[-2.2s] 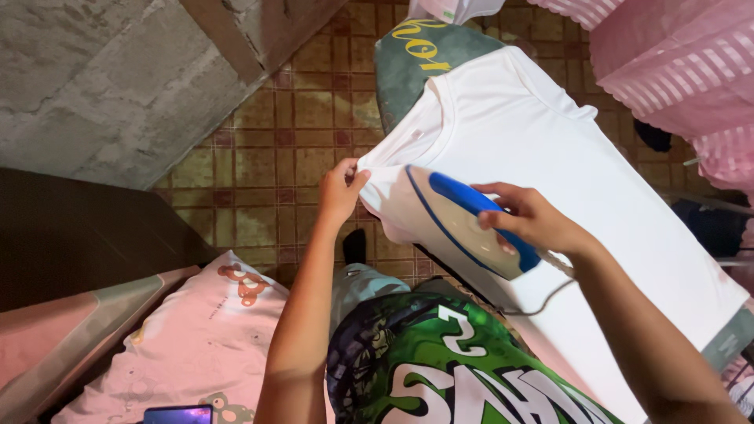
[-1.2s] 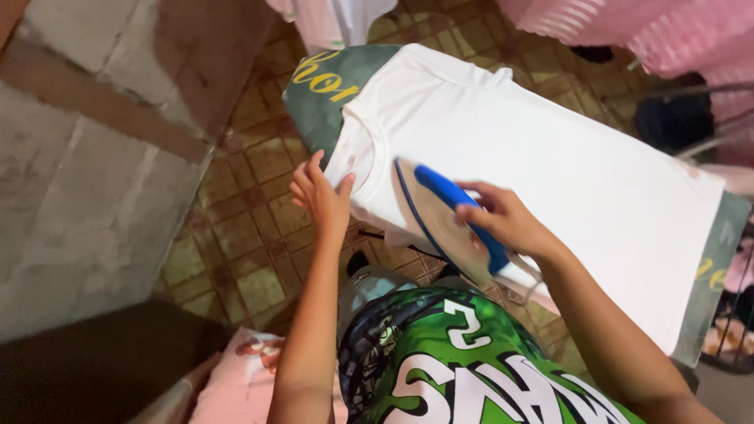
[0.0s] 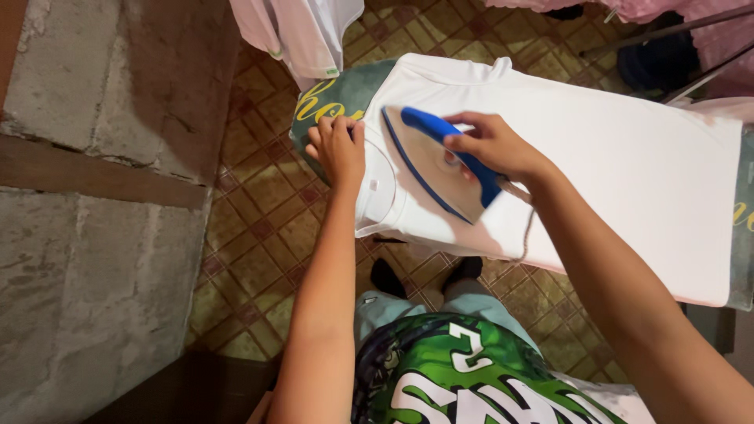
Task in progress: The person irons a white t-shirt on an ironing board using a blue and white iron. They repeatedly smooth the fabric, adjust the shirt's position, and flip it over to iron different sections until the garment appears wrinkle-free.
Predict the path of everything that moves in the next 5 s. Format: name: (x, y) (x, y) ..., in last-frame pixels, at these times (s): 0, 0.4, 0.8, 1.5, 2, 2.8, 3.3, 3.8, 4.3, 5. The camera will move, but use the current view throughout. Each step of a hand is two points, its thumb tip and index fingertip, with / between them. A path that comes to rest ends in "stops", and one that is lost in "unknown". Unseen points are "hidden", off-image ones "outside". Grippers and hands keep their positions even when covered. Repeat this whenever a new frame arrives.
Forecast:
blue and white iron: (442, 163) (434, 163) (429, 128) (428, 118) (472, 130) (552, 154) (574, 135) (593, 157) (629, 166) (607, 187)
white t-shirt: (560, 177) (560, 177) (560, 177) (560, 177) (560, 177) (560, 177) (520, 207) (521, 201) (544, 172) (549, 183)
left hand: (363, 124)/(354, 127) (360, 124)/(351, 127) (360, 124)/(350, 127) (359, 128)/(350, 129) (350, 128)/(343, 129) (332, 132)/(331, 126) (420, 68)/(391, 86) (440, 73)/(429, 72) (461, 177)/(480, 173) (464, 224)/(473, 217)
right hand: (449, 142)/(439, 125) (439, 141)/(431, 124) (435, 108)/(430, 96) (435, 96)/(430, 86) (481, 111)/(473, 95) (569, 154)/(562, 126) (588, 144)/(609, 132) (609, 166)/(629, 163) (649, 176)/(672, 174) (623, 206)/(632, 168)

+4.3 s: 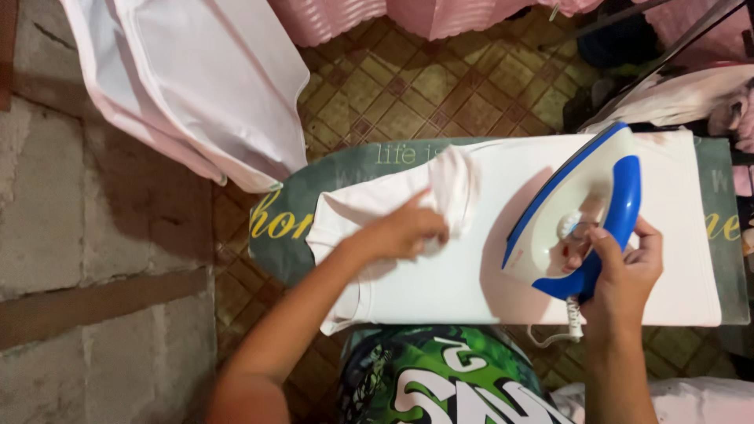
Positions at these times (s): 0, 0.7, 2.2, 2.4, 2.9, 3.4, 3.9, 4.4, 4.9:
blue and white iron: (575, 218) (560, 243) (434, 272) (415, 263) (422, 259) (427, 256) (437, 251) (452, 250) (466, 249)
white t-shirt: (501, 230) (499, 241) (531, 224) stops
left hand: (425, 247)/(441, 241) (438, 297)/(444, 289) (340, 212)/(330, 217) stops
right hand: (595, 228)/(617, 218) (577, 262)/(578, 219) (441, 272)/(427, 238) (422, 260)/(408, 227) (429, 256)/(417, 222) (433, 253)/(423, 219) (443, 248)/(435, 214) (459, 245)/(454, 212) (474, 244)/(472, 210)

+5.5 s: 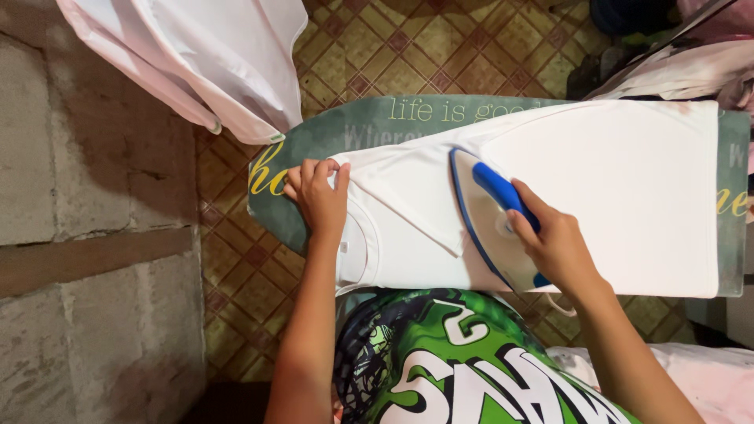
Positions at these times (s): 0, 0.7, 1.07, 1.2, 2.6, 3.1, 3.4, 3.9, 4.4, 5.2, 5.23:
blue and white iron: (498, 217) (503, 209) (511, 218) (500, 204) (521, 206) (534, 211) (541, 227) (549, 231) (503, 244) (563, 233) (568, 230)
white t-shirt: (545, 194) (545, 194) (545, 194) (545, 194) (545, 194) (545, 194) (545, 194) (545, 194) (545, 194) (502, 209) (505, 211)
left hand: (349, 166)/(337, 170) (349, 166)/(334, 163) (433, 247)/(446, 234) (437, 259)/(452, 245) (434, 260)/(451, 248) (434, 260)/(451, 247) (434, 261)/(452, 248) (444, 269)/(454, 255) (436, 256)/(435, 242) (427, 212)/(428, 206) (424, 198)/(424, 193)
right hand: (510, 214)/(515, 181) (513, 202)/(521, 172) (521, 212)/(529, 182) (512, 197)/(520, 168) (531, 194)/(542, 167) (544, 203)/(554, 176) (554, 220)/(563, 193) (560, 237)/(558, 199) (512, 245)/(494, 210) (579, 233)/(579, 197) (584, 232)/(587, 196)

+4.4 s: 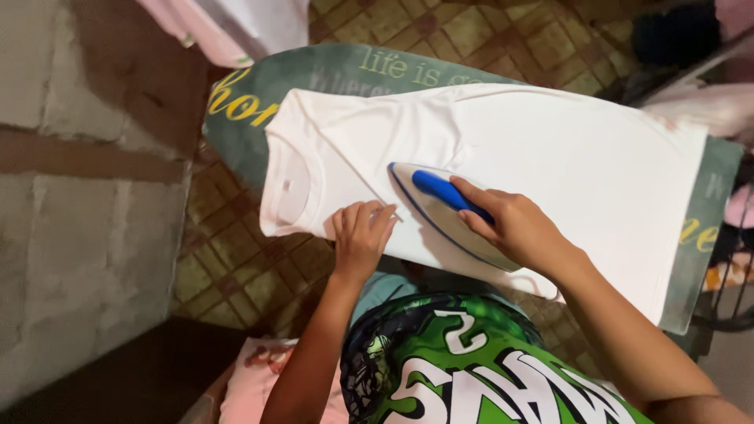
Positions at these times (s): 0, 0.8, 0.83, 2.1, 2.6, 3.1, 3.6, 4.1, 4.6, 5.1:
blue and white iron: (454, 214) (522, 219) (527, 216) outside outside outside outside outside outside outside
white t-shirt: (495, 177) (468, 185) (471, 188) (464, 175) (464, 175) (464, 175) (464, 175) (464, 175) (464, 175) (479, 182)
left hand: (395, 224)/(394, 207) (395, 176)/(397, 170) (394, 161)/(396, 156) (581, 260)/(594, 212) (649, 272)/(658, 222) (650, 271)/(658, 221) (648, 270)/(656, 221) (647, 270)/(655, 221) (544, 208)/(536, 169) (318, 161)/(260, 152)
right hand: (465, 219)/(455, 181) (537, 221)/(549, 185) (543, 221)/(557, 186) outside outside outside (726, 267)/(753, 274) (723, 266)/outside (609, 257)/(656, 243) (620, 225)/(648, 230)

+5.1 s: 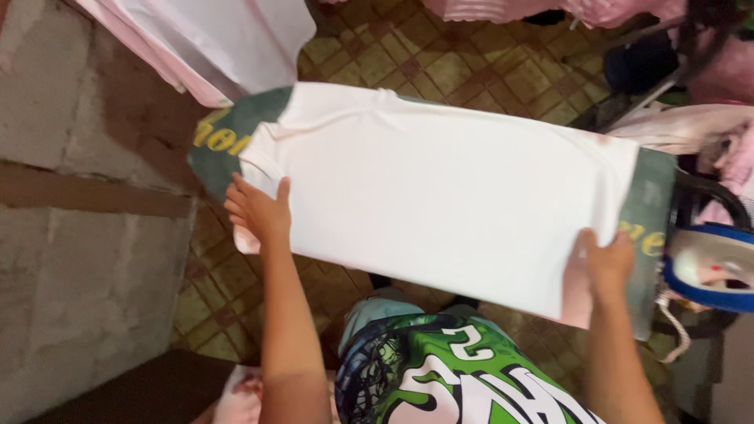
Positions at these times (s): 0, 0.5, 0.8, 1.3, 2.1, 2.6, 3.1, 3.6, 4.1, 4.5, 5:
white t-shirt: (436, 194) (446, 202) (450, 203) (447, 184) (426, 186) (428, 178) (432, 172) (432, 190) (434, 187) (431, 182) (435, 180)
left hand: (288, 184)/(235, 177) (312, 132)/(294, 123) (318, 82)/(309, 84) (304, 65)/(282, 60) (261, 127)/(252, 131) (259, 143)/(257, 146) (280, 187)/(271, 192) (261, 204)/(249, 206) (265, 158)/(251, 161) (264, 142)/(253, 147) (456, 202)/(450, 160)
right hand: (582, 230)/(609, 233) (622, 208)/(627, 208) (638, 149)/(636, 153) (625, 133)/(631, 147) (620, 189)/(619, 196) (618, 221)/(620, 229) (607, 255)/(613, 262) (618, 298)/(621, 304) (593, 224)/(619, 218) (542, 206)/(580, 185) (578, 232)/(625, 213)

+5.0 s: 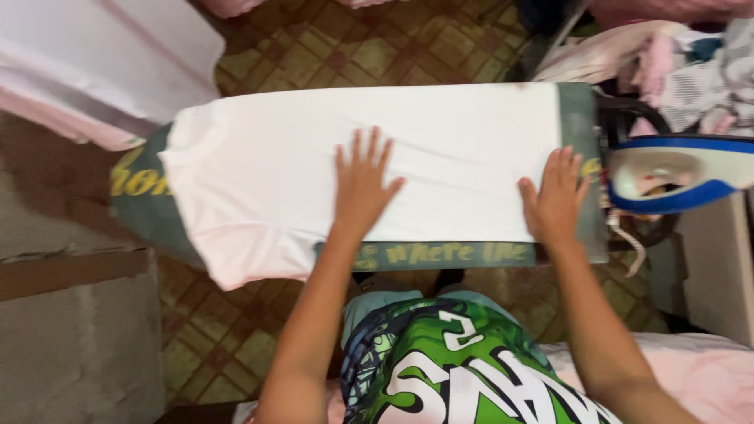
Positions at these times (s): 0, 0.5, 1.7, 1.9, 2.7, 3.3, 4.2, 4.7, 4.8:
blue and white iron: (674, 173) (674, 173) (298, 215) (269, 212) (255, 202) (207, 204) (224, 177) (197, 186) (222, 182)
white t-shirt: (371, 168) (371, 168) (316, 165) (311, 164) (310, 174) stops
left hand: (402, 182)/(385, 141) (561, 197)/(542, 149) (192, 241)/(164, 248) (202, 236)/(195, 241) (195, 240)/(188, 245) (197, 231)/(171, 250) (201, 235)/(170, 252) (199, 235)/(166, 251) (198, 236)/(164, 252)
right hand: (523, 179)/(559, 149) (634, 191)/(690, 181) (299, 215)/(289, 185) (254, 211)/(236, 183) (233, 199)/(219, 180) (179, 200)/(169, 184) (190, 170)/(186, 150) (162, 179)/(160, 161) (187, 174)/(183, 153)

